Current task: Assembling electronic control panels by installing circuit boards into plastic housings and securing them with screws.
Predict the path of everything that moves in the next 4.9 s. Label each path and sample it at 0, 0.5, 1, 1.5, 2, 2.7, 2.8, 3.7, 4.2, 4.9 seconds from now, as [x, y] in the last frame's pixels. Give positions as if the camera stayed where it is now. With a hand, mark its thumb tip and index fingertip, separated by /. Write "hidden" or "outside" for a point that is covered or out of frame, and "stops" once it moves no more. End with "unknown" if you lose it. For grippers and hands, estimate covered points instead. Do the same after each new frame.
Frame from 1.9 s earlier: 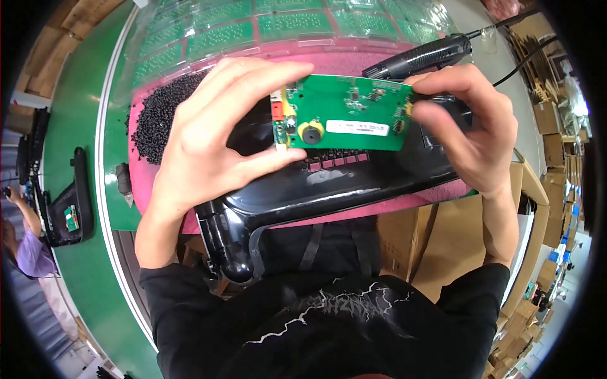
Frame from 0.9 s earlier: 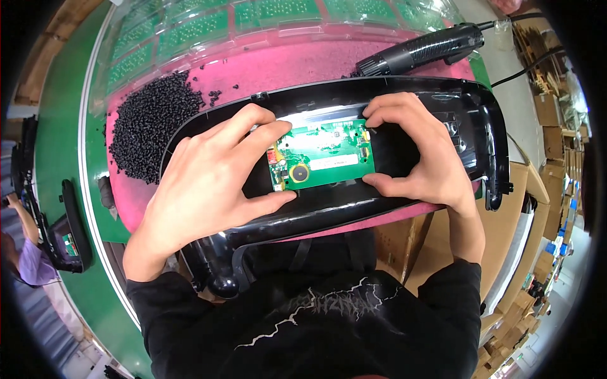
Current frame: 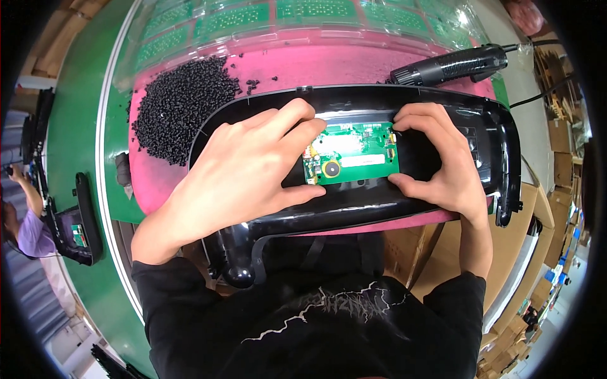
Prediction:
black electric screwdriver: [451, 65] [451, 65] [451, 65] [438, 12] [452, 96] [458, 163] [456, 165] [450, 168] [472, 152] [475, 129]
left hand: [304, 187]/[318, 126] [298, 192]/[309, 132] [205, 97]/[206, 67] [197, 87]/[196, 76] [303, 148]/[297, 124] [314, 162]/[302, 140] [313, 163]/[302, 141] [305, 161]/[298, 142] [307, 154]/[296, 135] [308, 185]/[304, 174]
right hand: [400, 175]/[402, 128] [396, 177]/[395, 131] [495, 65]/[495, 47] outside [571, 98]/[517, 35] [568, 284]/[580, 165] [558, 296]/[576, 173] [559, 295]/[576, 185] [576, 262]/[576, 157] [575, 228]/[505, 88]

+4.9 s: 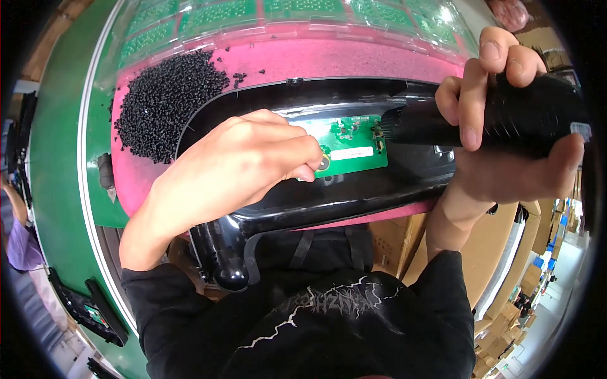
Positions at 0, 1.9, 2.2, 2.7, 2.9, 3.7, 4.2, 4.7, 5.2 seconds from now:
black electric screwdriver: [479, 119] [454, 129] [460, 117] [454, 86] [446, 72] [448, 84] [475, 157] [470, 170] [453, 138]
left hand: [310, 177]/[306, 166] [296, 122]/[293, 107] [295, 127]/[295, 111] [302, 126]/[277, 135] [293, 113]/[279, 118] [299, 143]/[279, 138] [322, 177]/[322, 154] [319, 183]/[316, 159] [307, 125]/[272, 133]
right hand: [575, 205]/[513, 81] [532, 321]/[554, 137] unknown

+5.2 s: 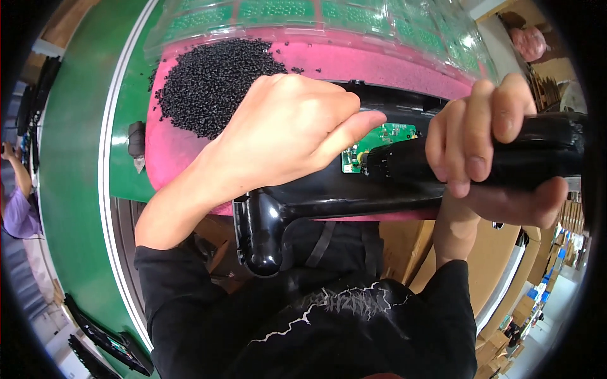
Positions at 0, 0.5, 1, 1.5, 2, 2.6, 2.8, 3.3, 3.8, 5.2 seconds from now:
green circuit board: [376, 145] [376, 145] [376, 145] [376, 145] [376, 145] [376, 145] [376, 145] [387, 136] hidden [53, 184]
black plastic housing: [365, 175] [365, 175] [365, 175] [365, 175] [365, 175] [365, 175] [379, 152] [393, 140] hidden [51, 178]
black electric screwdriver: [469, 154] [444, 233] [495, 232] [516, 188] [509, 152] [526, 154] [549, 148] [502, 101] [493, 98] [493, 98]
black plastic housing: hidden hidden hidden hidden hidden hidden hidden [519, 270] [487, 249] [471, 172]
left hand: [362, 123]/[329, 125] [371, 149]/[362, 131] [360, 166]/[364, 150] [362, 161]/[377, 125] [333, 171]/[356, 124] [348, 128]/[356, 95] [327, 93]/[331, 68] [325, 77]/[304, 77] [81, 128]/[77, 125] [351, 140]/[319, 80]
right hand: [557, 226]/[508, 126] [498, 332]/[467, 187] unknown

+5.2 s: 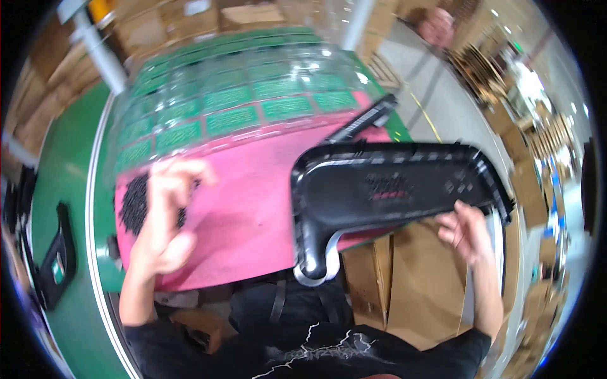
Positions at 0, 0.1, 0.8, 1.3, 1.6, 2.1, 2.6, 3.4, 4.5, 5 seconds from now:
black electric screwdriver: [363, 120] [363, 120] [363, 120] [363, 120] [363, 120] [363, 120] [363, 120] [363, 120] [363, 120] [359, 103]
black plastic housing: [394, 194] [350, 201] [280, 233] stops
green circuit board: hidden hidden [266, 44] [231, 41] [225, 136] [263, 191] [271, 220] [269, 219] [272, 223] [272, 223]
left hand: [199, 235]/[185, 198] [208, 203]/[202, 190] [232, 199]/[224, 189] [238, 192]/[230, 173] [207, 168]/[189, 119] [220, 209]/[219, 163] [237, 249]/[240, 202] [231, 250]/[232, 210] [230, 218]/[222, 189] [185, 183]/[185, 174]
right hand: [458, 201]/[454, 207] [429, 230]/[420, 220] [255, 62]/[247, 47] [255, 49]/[239, 35] [263, 121]/[235, 114] [315, 207]/[315, 157] [315, 228]/[306, 192] [313, 229]/[303, 193] [380, 138]/[386, 103] [352, 80]/[361, 68]

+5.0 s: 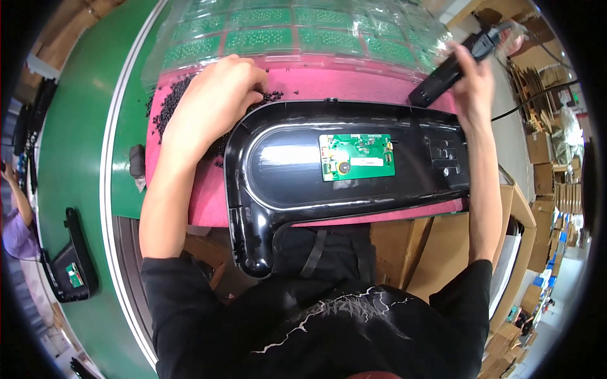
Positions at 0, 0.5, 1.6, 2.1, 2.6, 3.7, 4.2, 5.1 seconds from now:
black electric screwdriver: [453, 69] [462, 95] [472, 116] [466, 111] [478, 109] [424, 129] [402, 111] [434, 137]
left hand: [254, 93]/[256, 83] [335, 126]/[340, 115] [336, 144]/[345, 132] [334, 175]/[335, 163] [336, 170]/[332, 161] [334, 143]/[333, 130] [324, 122]/[330, 108] [339, 145]/[351, 124]
right hand: [457, 46]/[460, 40] [537, 83]/[501, 47] [538, 157]/[490, 81] [500, 118]/[454, 80] [483, 113]/[438, 77] [546, 198]/[474, 71] [488, 120]/[393, 68] [560, 178]/[516, 97]

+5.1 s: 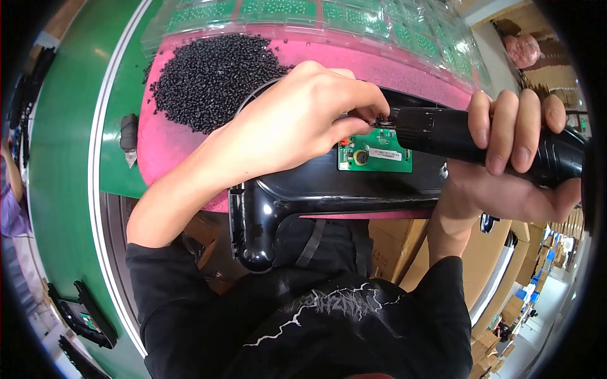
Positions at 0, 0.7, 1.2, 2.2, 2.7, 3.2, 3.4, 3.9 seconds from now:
black electric screwdriver: [484, 139] [482, 139] [466, 153] [454, 186] [455, 174] [464, 131] [461, 130] [478, 150]
left hand: [360, 128]/[376, 107] [360, 136]/[379, 116] [332, 139]/[348, 130] [340, 141]/[347, 130] [332, 139]/[347, 127] [335, 134]/[349, 114] [339, 132]/[350, 112] [357, 143]/[365, 129]
right hand: [579, 206]/[556, 118] [562, 223]/[534, 109] [537, 251]/[479, 115] [492, 308]/[453, 157] [523, 268]/[485, 145] [550, 176]/[498, 87] [536, 190]/[479, 88] [574, 212]/[551, 133]

